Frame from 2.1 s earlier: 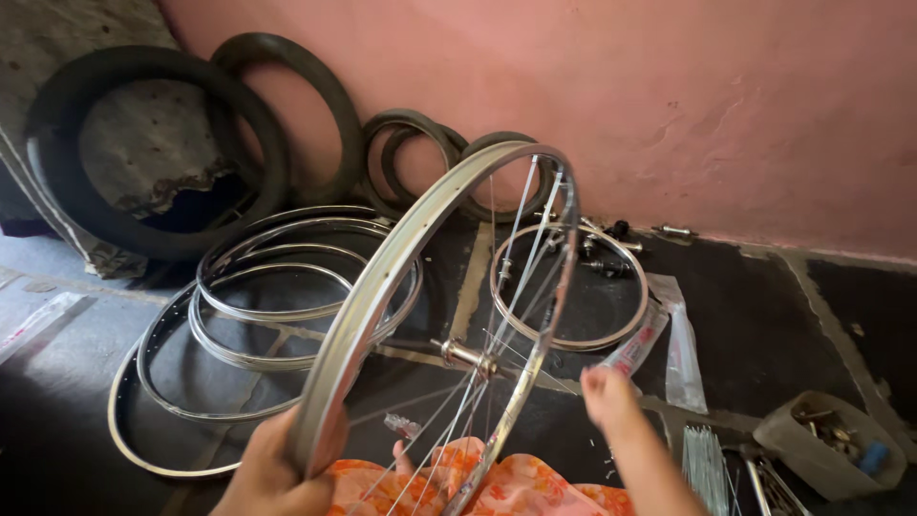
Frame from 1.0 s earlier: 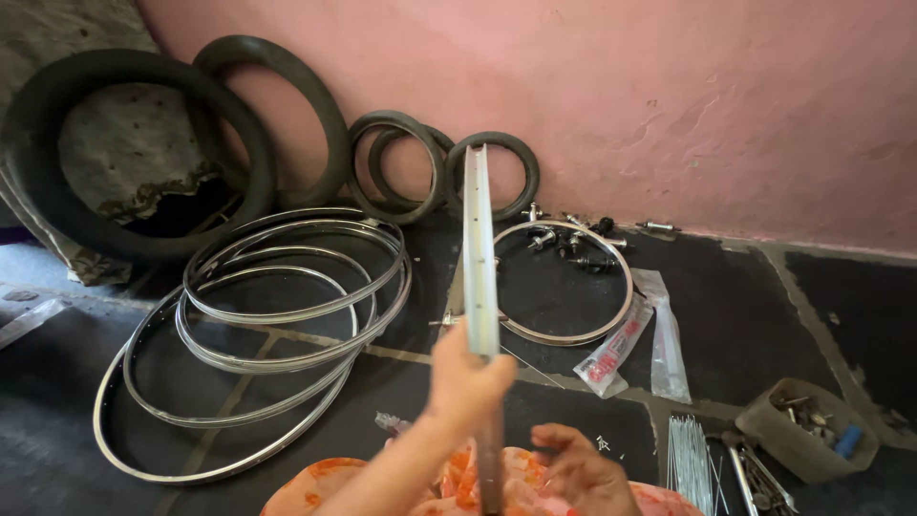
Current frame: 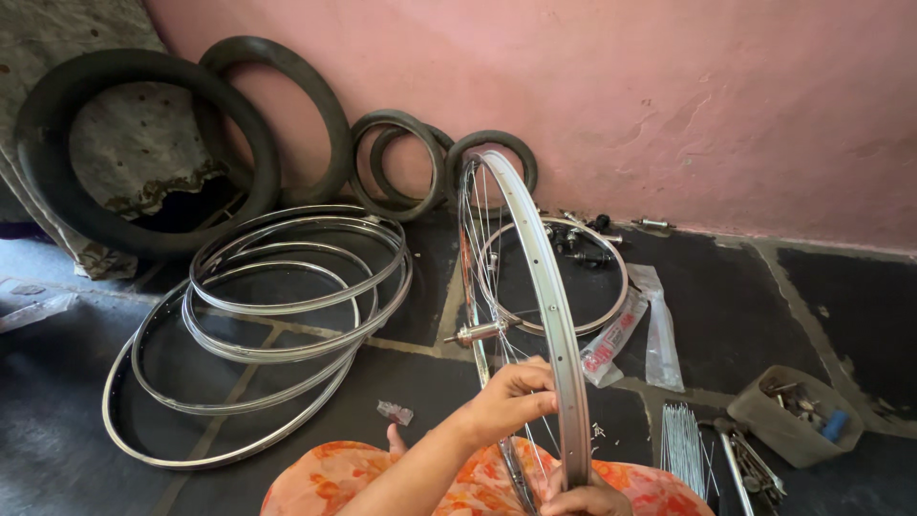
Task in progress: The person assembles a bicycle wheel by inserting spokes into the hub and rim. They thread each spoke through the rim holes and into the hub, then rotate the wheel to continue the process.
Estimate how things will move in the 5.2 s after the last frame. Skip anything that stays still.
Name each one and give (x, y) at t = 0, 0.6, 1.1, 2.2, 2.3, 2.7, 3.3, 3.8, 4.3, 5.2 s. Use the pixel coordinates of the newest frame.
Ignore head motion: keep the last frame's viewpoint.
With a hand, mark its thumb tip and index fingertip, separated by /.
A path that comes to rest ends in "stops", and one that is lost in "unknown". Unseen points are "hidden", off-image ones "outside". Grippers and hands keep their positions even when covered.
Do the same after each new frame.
silver bicycle wheel with hub and spokes: (513, 333) (524, 311) (512, 291) (525, 273) (528, 271) (528, 267) (515, 267) (509, 256) (509, 253) (509, 246)
left hand: (560, 407)/(566, 404) (580, 376)/(587, 381) (564, 349)/(571, 355) (584, 330)/(590, 330) (584, 329)/(591, 329) (585, 322)/(591, 320) (570, 315)/(577, 314) (559, 310)/(571, 303) (561, 302)/(574, 302) (560, 301)/(565, 296)
right hand: (551, 515)/(549, 509) (641, 449)/(638, 439) (600, 362)/(601, 348) (600, 328)/(601, 315) (602, 327)/(602, 314) (601, 325)/(599, 312) (594, 322)/(592, 300) (568, 311)/(564, 291) stops

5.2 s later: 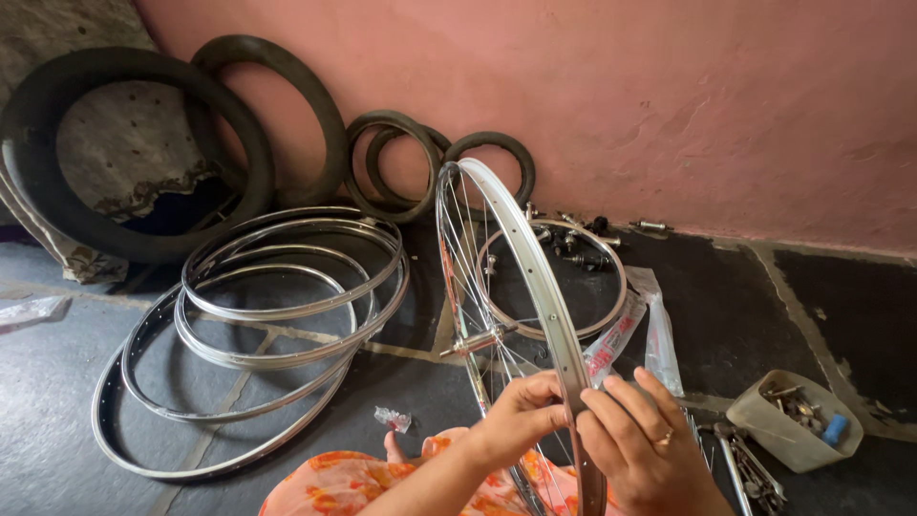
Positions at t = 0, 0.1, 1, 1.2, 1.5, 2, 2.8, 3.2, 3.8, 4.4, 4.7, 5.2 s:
silver bicycle wheel with hub and spokes: (510, 341) (500, 339) (493, 346) (493, 348) (500, 345) (509, 337) (490, 330) (489, 330) (491, 336) (483, 356) stops
left hand: (574, 415)/(580, 408) (570, 415)/(579, 407) (561, 423)/(562, 418) (564, 415)/(571, 414) (555, 407)/(557, 406) (562, 394)/(563, 395) (551, 404)/(553, 399) (549, 394)/(550, 386) (554, 387)/(576, 376) (546, 410)/(558, 400) (546, 425)/(547, 423) (550, 424)/(558, 422)
right hand: (583, 435)/(586, 410) (576, 438)/(578, 412) (579, 450)/(574, 423) (578, 447)/(572, 421) (584, 437)/(579, 412) (588, 420)/(580, 393) (572, 419)/(561, 389) (565, 409)/(554, 387) (564, 405)/(557, 385) (562, 435)/(555, 414) (572, 474)/(554, 434) (563, 454)/(554, 429)

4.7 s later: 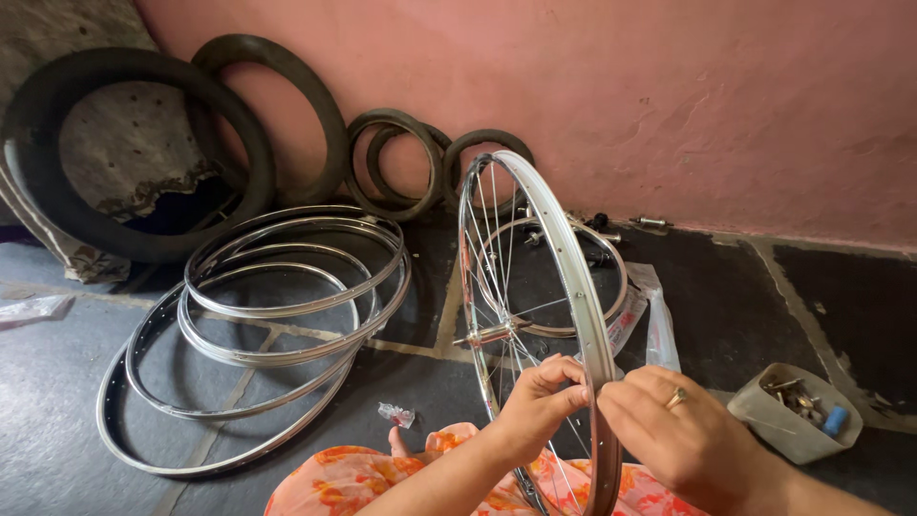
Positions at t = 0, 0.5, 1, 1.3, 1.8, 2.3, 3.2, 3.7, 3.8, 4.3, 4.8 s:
silver bicycle wheel with hub and spokes: (530, 334) (530, 333) (535, 334) (529, 313) (513, 289) (519, 267) (530, 284) (525, 283) (525, 286) (504, 292) (485, 279)
left hand: (589, 395)/(589, 393) (593, 393)/(601, 391) (577, 357)/(576, 333) (497, 209)/(477, 151) (503, 190)/(470, 183) (512, 182)/(511, 148) (509, 228)/(506, 169) (504, 232)/(489, 168) (503, 233)/(491, 166) (505, 232)/(493, 167) (480, 224)/(468, 165)
right hand: (626, 431)/(609, 395) (612, 417)/(603, 394) (601, 450)/(632, 401) (660, 365)/(668, 319) (614, 351)/(623, 321) (625, 291)/(621, 287) (646, 267)/(651, 265) (607, 266)/(613, 261) (631, 275)/(632, 273) (563, 291)/(562, 285) (552, 273)/(548, 276)

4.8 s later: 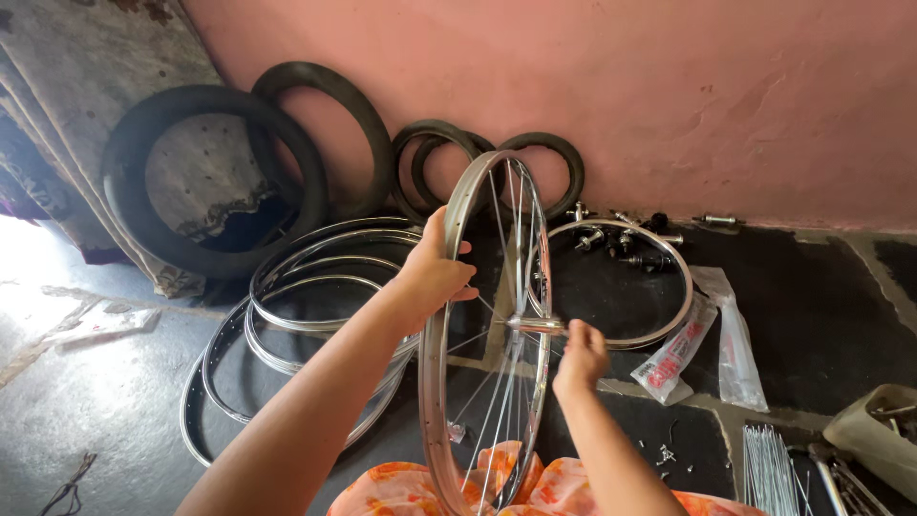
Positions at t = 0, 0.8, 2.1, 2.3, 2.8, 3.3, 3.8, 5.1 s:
silver bicycle wheel with hub and spokes: (487, 330) (463, 295) (504, 263) (520, 271) (511, 279) (502, 280) (490, 298) (513, 303)
thin metal spoke: hidden hidden hidden hidden (756, 296) (579, 282) (569, 283) (462, 304)
left hand: (468, 275)/(457, 204) (457, 203)/(438, 159) (493, 192)/(481, 153) (506, 197)/(494, 159) (497, 205)/(487, 163) (493, 214)/(481, 167) (491, 259)/(491, 268) (395, 296)/(391, 294)
right hand: (574, 317)/(570, 319) (536, 303)/(527, 305) (727, 417)/(738, 418) (751, 428)/(763, 430) (761, 338)/(757, 344) (554, 276)/(555, 276) (537, 285)/(537, 284) (546, 317)/(551, 295)

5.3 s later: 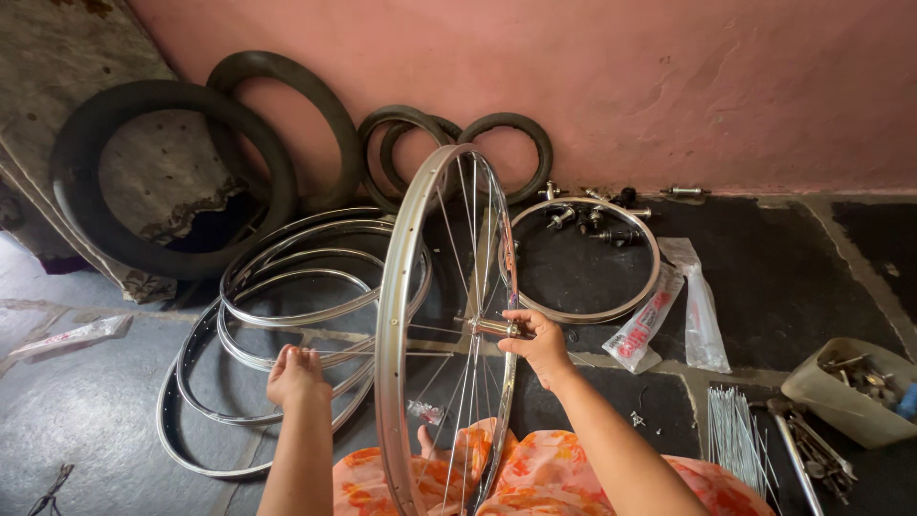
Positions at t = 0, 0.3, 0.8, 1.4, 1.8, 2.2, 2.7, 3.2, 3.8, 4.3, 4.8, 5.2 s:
silver bicycle wheel with hub and spokes: (453, 330) (450, 333) (449, 332) (451, 333) (449, 334) (450, 333) (445, 328) (428, 319) (428, 312) (422, 306) (427, 288) (434, 290)
thin metal spoke: (390, 353) (406, 345) (419, 340) (428, 341) (501, 343) (547, 343) (536, 344) (521, 350) (514, 359) (519, 361) (518, 351) (528, 355)
left hand: (293, 347)/(290, 345) (315, 348)/(312, 346) (344, 331)/(343, 327) (363, 326)/(362, 323) (422, 340)/(425, 334) (378, 299)/(380, 268) (421, 254)/(408, 183) (393, 224)/(393, 166) (402, 214)/(403, 176) (377, 210)/(385, 156) (362, 209)/(363, 162) (377, 208)/(377, 162)
right hand: (501, 346)/(504, 316) (506, 350)/(509, 319) (505, 353)/(506, 321) (504, 353)/(505, 320) (502, 356)/(504, 321) (504, 352)/(506, 320) (548, 332)/(543, 327) (545, 314)/(545, 315) (643, 402)/(637, 399) (766, 498)/(779, 501) (779, 494)/(790, 500) (792, 457)/(800, 469)

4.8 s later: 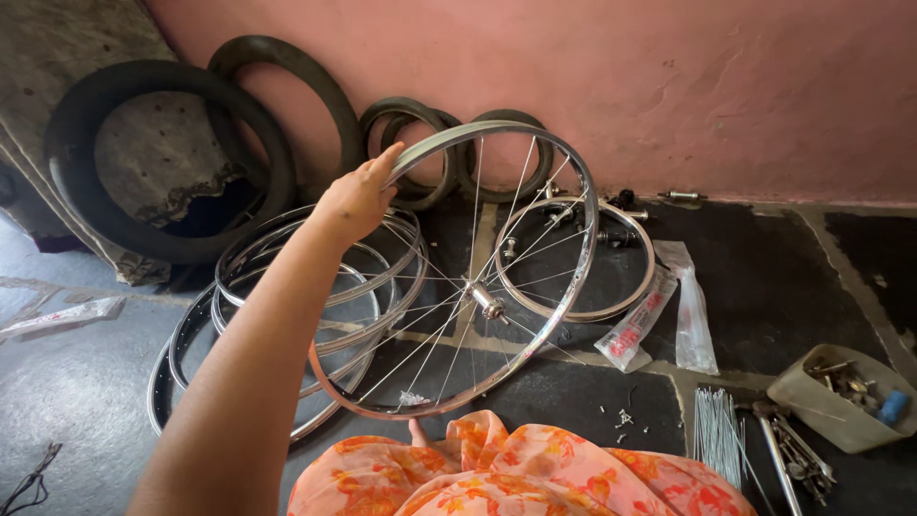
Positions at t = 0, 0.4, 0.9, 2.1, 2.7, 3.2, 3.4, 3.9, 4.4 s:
thin metal spoke: hidden (784, 456) (670, 359) (583, 337) (584, 338) (582, 338) (582, 339) (575, 339) (556, 351)
right hand: (799, 494)/(809, 501) (814, 458)/(822, 470) (785, 396)/(746, 392) (675, 369)/(652, 362) (675, 375)/(653, 366) (673, 376)/(651, 367) (674, 377)/(652, 368) (667, 379)/(646, 370) (618, 408)/(601, 396)

